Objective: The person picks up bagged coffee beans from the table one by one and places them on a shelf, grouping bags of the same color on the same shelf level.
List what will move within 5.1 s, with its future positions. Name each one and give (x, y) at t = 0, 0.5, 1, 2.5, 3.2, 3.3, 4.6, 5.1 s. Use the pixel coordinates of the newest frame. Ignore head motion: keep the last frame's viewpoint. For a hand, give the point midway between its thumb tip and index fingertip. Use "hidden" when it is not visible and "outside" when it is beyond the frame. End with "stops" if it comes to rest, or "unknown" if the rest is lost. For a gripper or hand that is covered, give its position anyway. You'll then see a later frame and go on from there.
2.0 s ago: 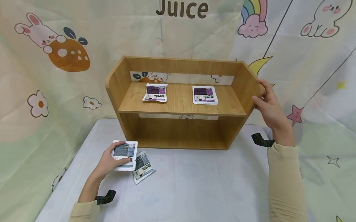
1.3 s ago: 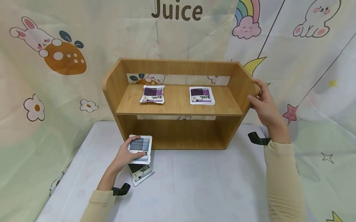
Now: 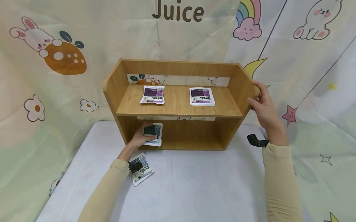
left hand: (155, 130) (156, 126) (157, 126) (155, 129) (154, 129) (153, 130) (134, 161) (143, 163)

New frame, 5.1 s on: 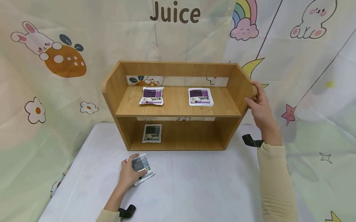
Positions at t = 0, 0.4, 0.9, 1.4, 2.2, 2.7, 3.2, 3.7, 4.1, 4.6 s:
gray-blue and white coffee bag: (142, 168) (146, 168) (160, 159) (175, 147) (191, 134) (197, 131) stops
left hand: (143, 164) (149, 164) (163, 155) (179, 145) (196, 132) (201, 128) (202, 130) (202, 131) (201, 131) (199, 131)

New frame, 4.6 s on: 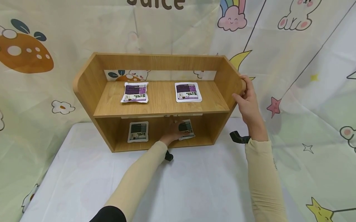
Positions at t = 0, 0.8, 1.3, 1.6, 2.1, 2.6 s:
left hand: (187, 127) (186, 131) (182, 138) (175, 149) (146, 159) (119, 161)
right hand: (237, 84) (238, 84) (238, 84) (240, 81) (243, 79) (245, 79)

